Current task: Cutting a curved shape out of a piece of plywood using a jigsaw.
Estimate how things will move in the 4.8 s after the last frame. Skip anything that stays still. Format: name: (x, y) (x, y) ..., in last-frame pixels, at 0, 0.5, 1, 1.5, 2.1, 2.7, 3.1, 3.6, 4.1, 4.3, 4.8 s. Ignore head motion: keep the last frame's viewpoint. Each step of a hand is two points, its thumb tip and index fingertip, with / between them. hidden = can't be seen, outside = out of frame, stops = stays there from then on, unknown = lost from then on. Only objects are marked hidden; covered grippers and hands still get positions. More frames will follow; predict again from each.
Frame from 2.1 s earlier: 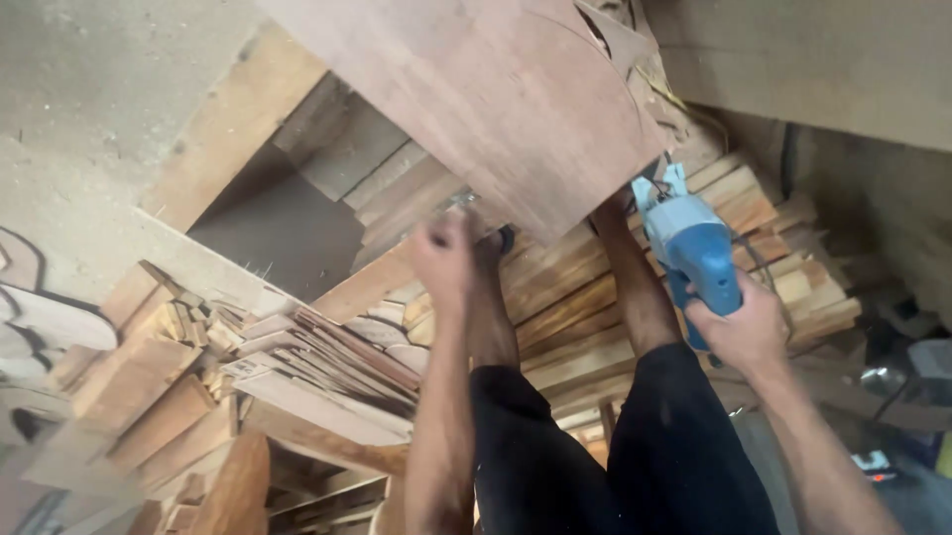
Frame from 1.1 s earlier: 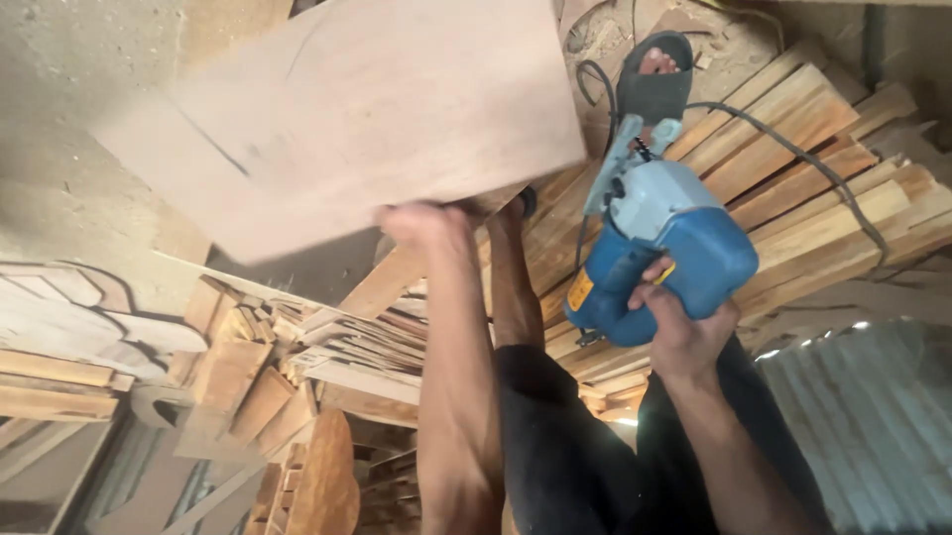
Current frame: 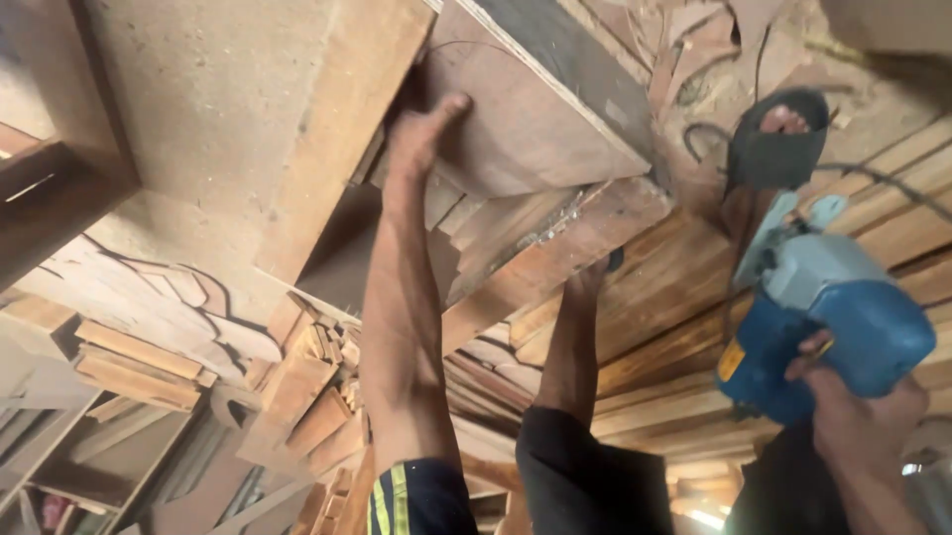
blue and grey jigsaw: (821, 308) (782, 309) (753, 315) (721, 252) (708, 238) (705, 229) (736, 210) (762, 190) (772, 161) (769, 152) (775, 131)
plywood board with pencilled curves: (509, 122) (510, 175) (561, 165) (579, 163) (575, 151) (565, 146) (571, 146) stops
left hand: (467, 108)/(427, 99) (438, 232)/(417, 233) (548, 100)/(487, 123) (541, 120)/(475, 118) (536, 124)/(476, 123) (531, 119)/(468, 119) (541, 121)/(478, 119) (552, 121)/(490, 117) (556, 116)/(492, 113) stops
right hand: (810, 360)/(819, 349) (776, 348)/(783, 333) (742, 359)/(752, 344) (692, 302)/(706, 286) (680, 289)/(697, 274) (679, 281)/(692, 265) (712, 269)/(725, 255) (743, 255)/(755, 238) (762, 233)/(774, 219) (771, 229)/(788, 215) (793, 215)/(804, 192)

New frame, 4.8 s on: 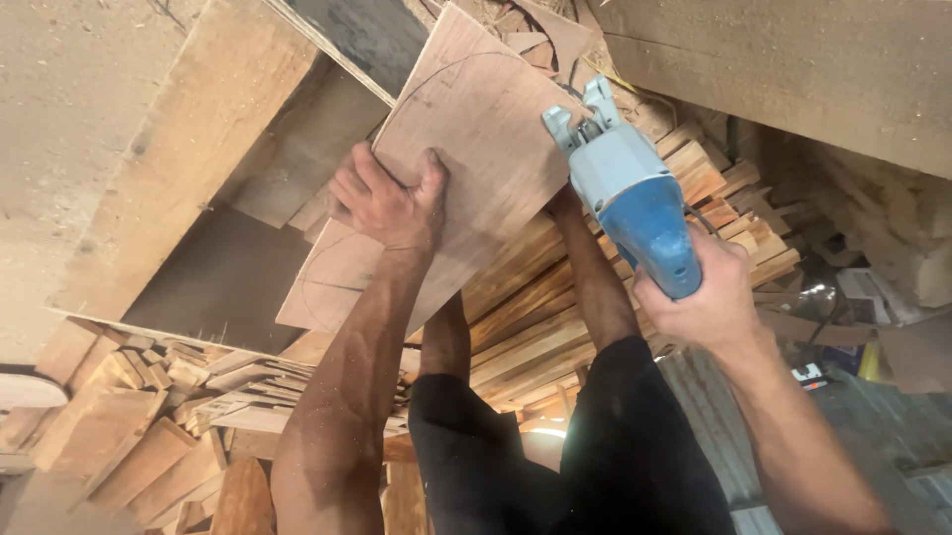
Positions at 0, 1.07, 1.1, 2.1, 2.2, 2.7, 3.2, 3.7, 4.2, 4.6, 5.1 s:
blue and grey jigsaw: (628, 190) (617, 176) (619, 175) (696, 297) (699, 296) (668, 300) (645, 280) (647, 263) (653, 243) (642, 228) (644, 203)
plywood board with pencilled curves: (446, 178) (439, 193) (437, 185) (430, 212) (436, 205) (386, 156) (386, 146) (374, 148) (366, 157) (357, 159) (358, 154)
left hand: (434, 153)/(365, 142) (432, 148)/(366, 141) (431, 148)/(366, 142) (318, 274)/(344, 276) (327, 269)/(349, 277) (352, 182)/(363, 192) (354, 173)/(376, 220) (353, 181)/(374, 224) (346, 188)/(370, 220) (338, 193)/(352, 223) (335, 187)/(354, 220)
right hand: (645, 269)/(652, 247) (653, 261)/(661, 236) (652, 261)/(659, 236) (700, 336)/(699, 313) (701, 341)/(703, 311) (667, 345)/(674, 312) (628, 324)/(634, 314) (632, 315)/(638, 302) (644, 303)/(650, 288) (642, 291)/(648, 278) (666, 274)/(672, 254)

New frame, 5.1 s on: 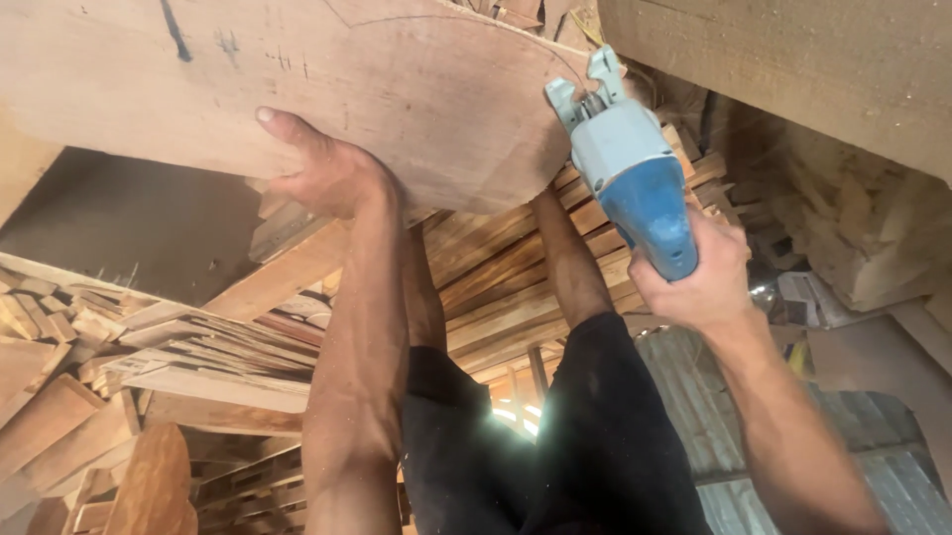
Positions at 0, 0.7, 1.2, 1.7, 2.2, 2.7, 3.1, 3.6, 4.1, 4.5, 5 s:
blue and grey jigsaw: (628, 168) (619, 156) (618, 153) (615, 179) (610, 168) (596, 158) (585, 142) (586, 150) (583, 124) (566, 111) (560, 85)
plywood board with pencilled curves: (297, 74) (305, 76) (348, 72) (414, 68) (428, 66) (429, 67) (428, 68) (441, 62) (437, 44) (425, 28) (414, 3)
left hand: (266, 107)/(284, 160) (257, 94)/(276, 145) (270, 81)/(275, 121) (311, 13)/(254, 59) (326, 8)/(247, 46) (333, 9)/(258, 46) (334, 8)/(257, 47) outside/(282, 4) outside outside outside
right hand: (644, 246)/(651, 225) (645, 241)/(651, 219) (640, 240)/(657, 225) (628, 260)/(634, 230) (622, 250)/(630, 228) (609, 240)/(616, 211) (603, 228)/(612, 196) (600, 231)/(607, 206) (594, 208)/(601, 183) (581, 196)/(587, 163) (584, 178)/(597, 154)

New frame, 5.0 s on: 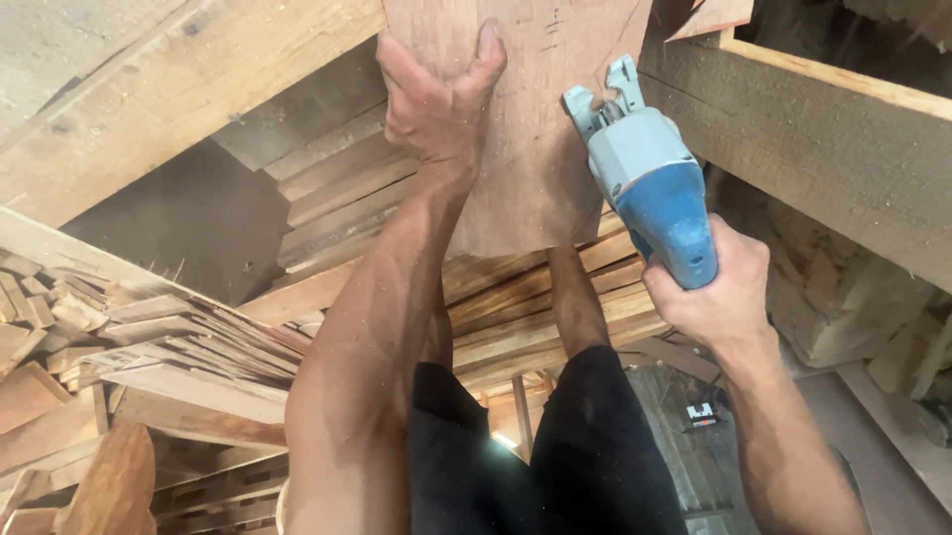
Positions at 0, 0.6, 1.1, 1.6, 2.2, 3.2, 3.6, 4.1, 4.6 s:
blue and grey jigsaw: (647, 174) (643, 153) (636, 159) (623, 142) (627, 117) (695, 60) (705, 27) (727, 7) outside
plywood board with pencilled curves: (518, 82) (521, 56) (516, 18) outside outside outside outside outside outside
left hand: (497, 36)/(389, 30) (499, 27)/(389, 21) (495, 15)/(385, 11) (487, 16)/(385, 13) (481, 38)/(388, 29) (492, 44)/(404, 38) (492, 47)/(406, 40) (503, 50)/(412, 48) (506, 54)/(417, 48)
right hand: (660, 258)/(674, 239) (653, 244)/(672, 226) (624, 230)/(628, 215) (608, 199)/(614, 184) (619, 173)/(629, 157) (683, 121)/(690, 108) (696, 104)/(706, 88) (720, 83)/(735, 60) (735, 69)/(751, 41)

